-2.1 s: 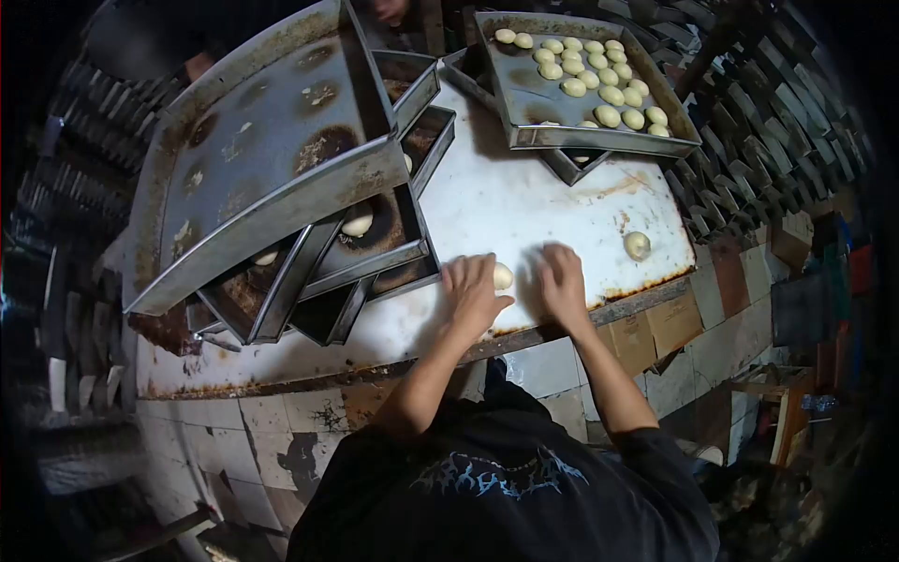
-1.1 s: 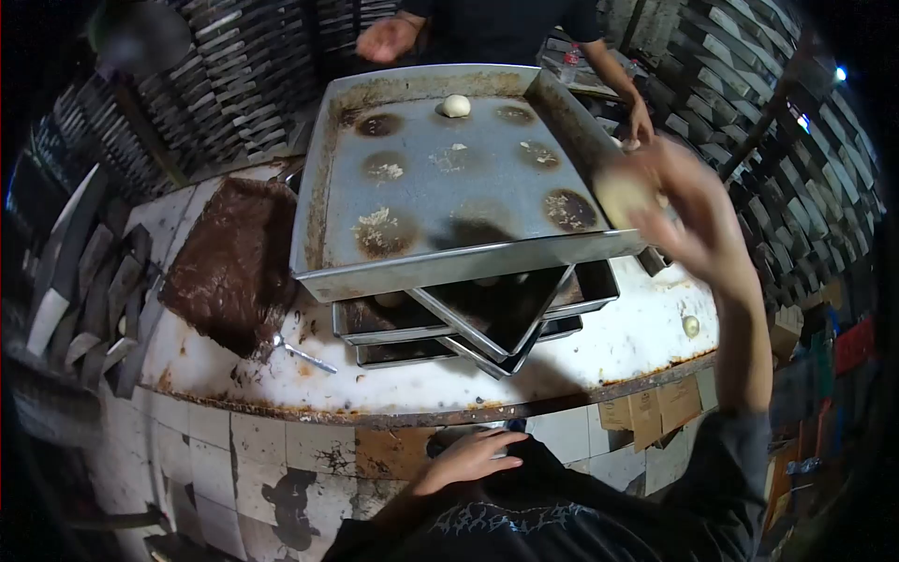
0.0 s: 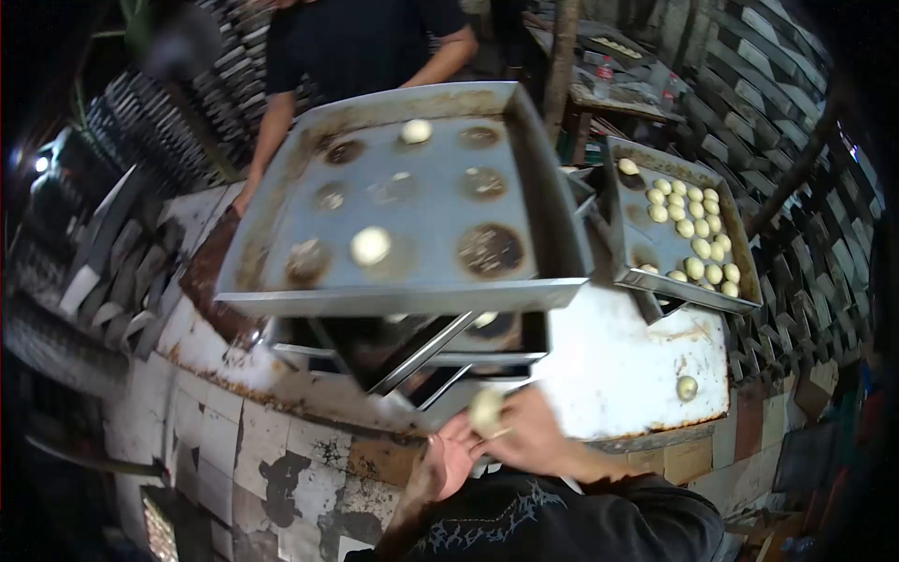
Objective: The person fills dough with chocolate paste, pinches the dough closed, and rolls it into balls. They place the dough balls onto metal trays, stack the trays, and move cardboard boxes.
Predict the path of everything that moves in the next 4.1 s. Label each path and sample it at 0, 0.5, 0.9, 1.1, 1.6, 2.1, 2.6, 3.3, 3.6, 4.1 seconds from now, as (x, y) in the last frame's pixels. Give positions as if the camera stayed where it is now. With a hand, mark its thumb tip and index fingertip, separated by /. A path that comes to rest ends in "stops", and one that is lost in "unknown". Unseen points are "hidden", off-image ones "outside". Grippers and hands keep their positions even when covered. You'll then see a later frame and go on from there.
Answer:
pale dough ball: (486, 412) (288, 492) (255, 396) (221, 379) (184, 331) (199, 421) (307, 435) (365, 397) (416, 362) (572, 242)
metal spoon: (271, 349) (271, 349) (207, 342) (215, 301) (196, 330) (260, 348) (273, 343) stops
left hand: (433, 426)/(473, 404) (252, 501)/(259, 486) (235, 402)/(229, 383) (193, 383)/(199, 366) (151, 334)/(159, 319) (162, 428)/(165, 400) (268, 441)/(278, 427) (572, 403)/(567, 366) (501, 450)/(507, 423) (418, 471)/(442, 450)
right hand: (489, 435)/(491, 422) (243, 402)/(244, 381) (195, 352)/(191, 344) (202, 306)/(202, 299) (178, 337)/(169, 323) (223, 371)/(225, 356) (277, 470)/(279, 462) (576, 368)/(573, 366) (602, 330)/(601, 334) (503, 222)/(527, 196)

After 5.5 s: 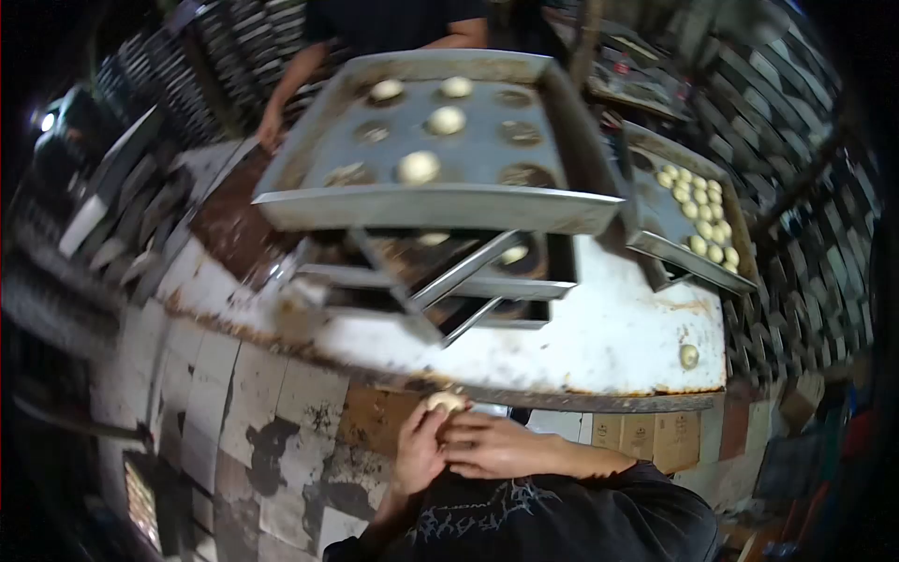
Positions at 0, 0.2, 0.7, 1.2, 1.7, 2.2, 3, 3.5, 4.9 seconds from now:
pale dough ball: (445, 405) (351, 441) (260, 344) (206, 295) (200, 320) (309, 381) hidden hidden (520, 120)
metal spoon: (277, 273) (277, 273) (202, 293) (208, 246) (257, 264) (267, 278) stops
left hand: (438, 404)/(448, 391) (330, 458)/(334, 434) (249, 351)/(244, 335) (183, 288)/(188, 279) (168, 323)/(169, 302) (283, 381)/(285, 359) (575, 363)/(571, 333) (476, 400)/(494, 371) (364, 375)/(400, 335)
right hand: (453, 463)/(446, 451) (297, 395)/(299, 382) (213, 292)/(211, 283) (210, 244)/(210, 241) (268, 284)/(253, 266) (293, 403)/(289, 391) (586, 332)/(585, 325) (570, 354)/(575, 348) (446, 402)/(449, 390)

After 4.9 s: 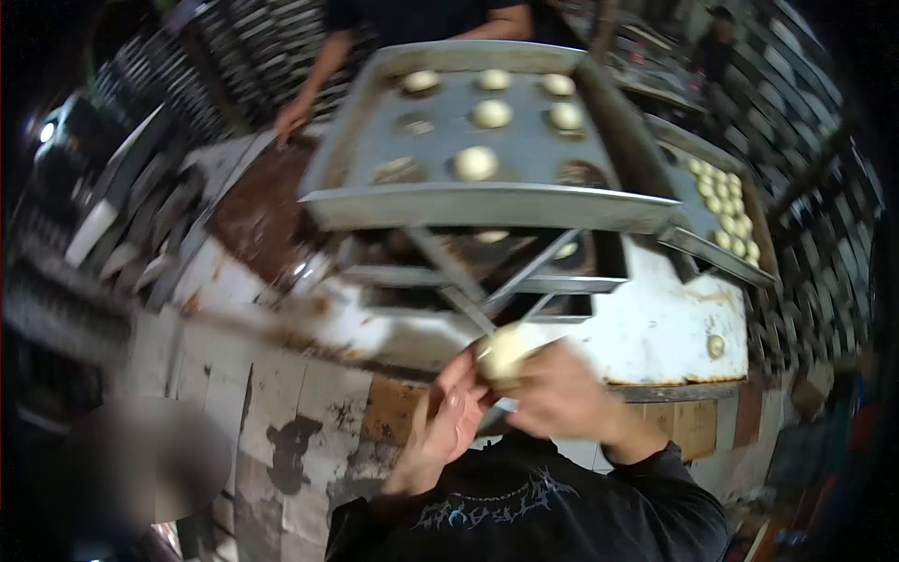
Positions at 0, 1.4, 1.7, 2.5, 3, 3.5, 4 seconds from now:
pale dough ball: (506, 354) (238, 289) (206, 299) (467, 374) (626, 327) hidden hidden
metal spoon: (301, 271) (233, 257) (290, 260) (319, 279) stops
left hand: (447, 385)/(475, 339) (210, 288)/(221, 276) (177, 305)/(182, 282) (462, 388)/(464, 349) (663, 323)/(652, 307) (572, 390)/(576, 366) (473, 431)/(492, 403)
right hand: (528, 404)/(532, 393) (236, 258)/(233, 251) (286, 273)/(276, 262) (487, 404)/(486, 390) (665, 378)/(666, 352) (637, 359)/(638, 353) (632, 373)/(637, 355)

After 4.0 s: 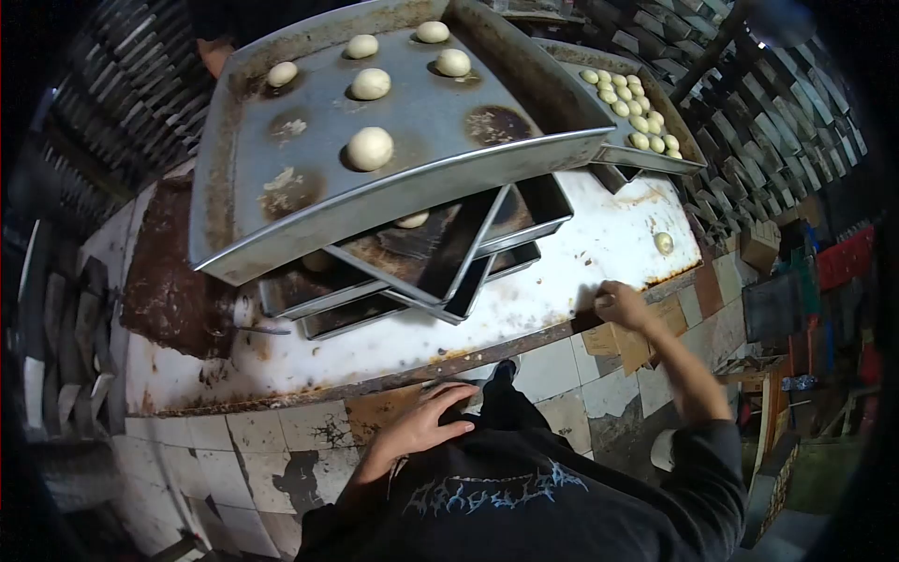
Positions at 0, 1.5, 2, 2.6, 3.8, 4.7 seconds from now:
pale dough ball: hidden (566, 291) (324, 532) (179, 400) (265, 464) (553, 270)
metal spoon: (256, 330) (256, 330) (256, 330) (186, 288) (246, 329) (246, 329)
left hand: (472, 423)/(478, 388) (523, 337)/(532, 311) (322, 543)/(307, 514) (179, 411)/(177, 386) (275, 453)/(264, 425) (553, 291)/(546, 252)
right hand: (598, 300)/(595, 281) (580, 306)/(593, 278) (248, 403)/(252, 389) (184, 303)/(188, 299) (272, 481)/(273, 467) (574, 268)/(571, 259)

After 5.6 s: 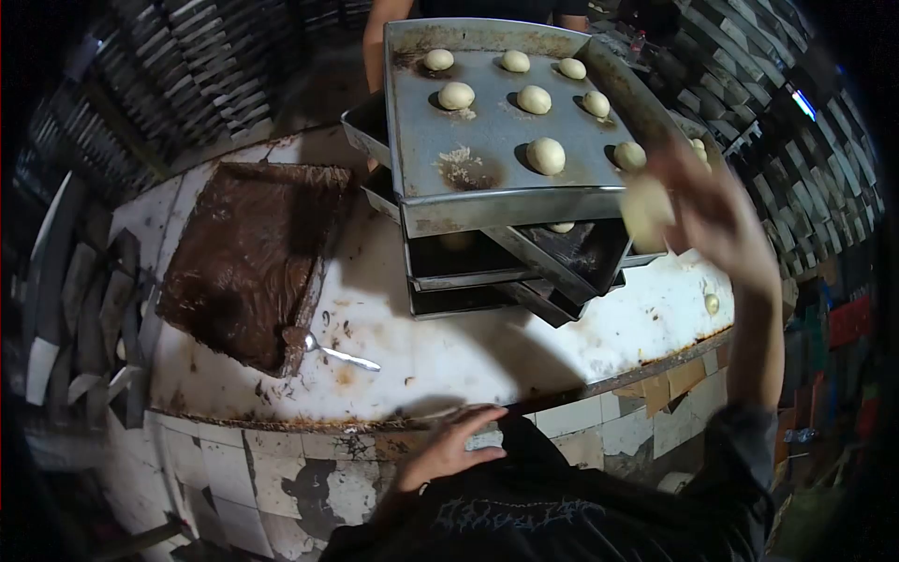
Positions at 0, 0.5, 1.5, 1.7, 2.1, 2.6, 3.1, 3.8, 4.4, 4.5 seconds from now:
pale dough ball: (646, 211) (725, 216) hidden hidden hidden hidden hidden hidden hidden hidden
flattened cardboard box: (667, 386) (667, 386) (667, 386) (667, 386) (660, 360) (735, 340) (769, 394) (706, 500) stops
left hand: (502, 450)/(503, 407) (607, 426)/(612, 400) (675, 380)/(663, 374) (663, 369)/(651, 372) (648, 376)/(643, 381) (763, 345)/(758, 346) (813, 399)/(810, 396) (719, 451)/(716, 448) (683, 440)/(671, 431) (682, 442)/(668, 430)
right hand: (647, 233)/(625, 183) (732, 319)/(746, 300) (685, 436)/(681, 451) (681, 438)/(681, 452) (683, 438)/(682, 448) (699, 447)/(693, 456) (763, 480)/(758, 475) (698, 500)/(693, 499) (723, 449)/(714, 458) (715, 448)/(708, 454)

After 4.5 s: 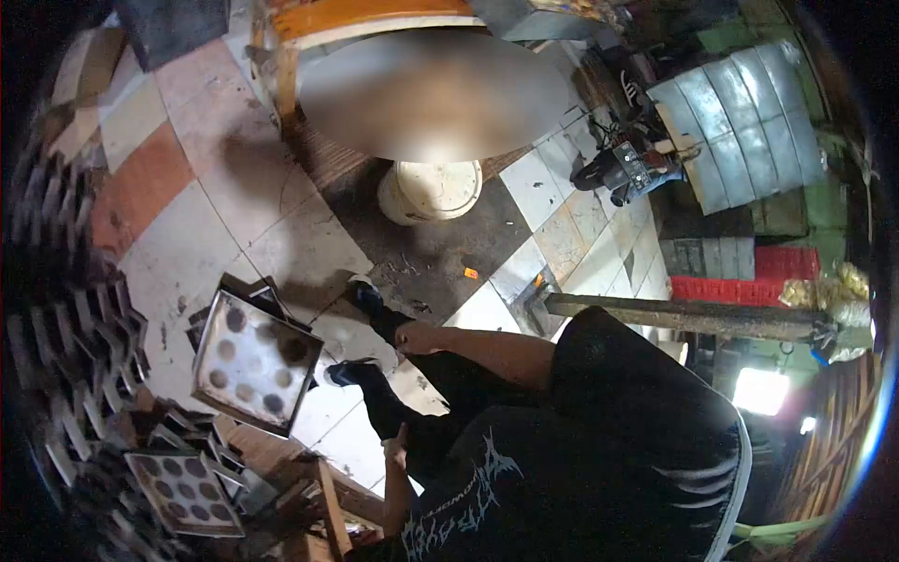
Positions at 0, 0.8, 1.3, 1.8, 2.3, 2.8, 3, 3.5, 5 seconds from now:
square metal baking tray: (256, 362) (258, 368) (242, 397) (324, 444) outside outside outside outside outside
left hand: (406, 423)/(388, 431) (364, 411)/(361, 422) (379, 412)/(376, 421) (493, 442)/(498, 435) outside outside outside outside outside
right hand: (393, 351)/(402, 344) (305, 316)/(300, 309) (283, 354)/(283, 349) (353, 362)/(347, 351) outside outside outside outside outside

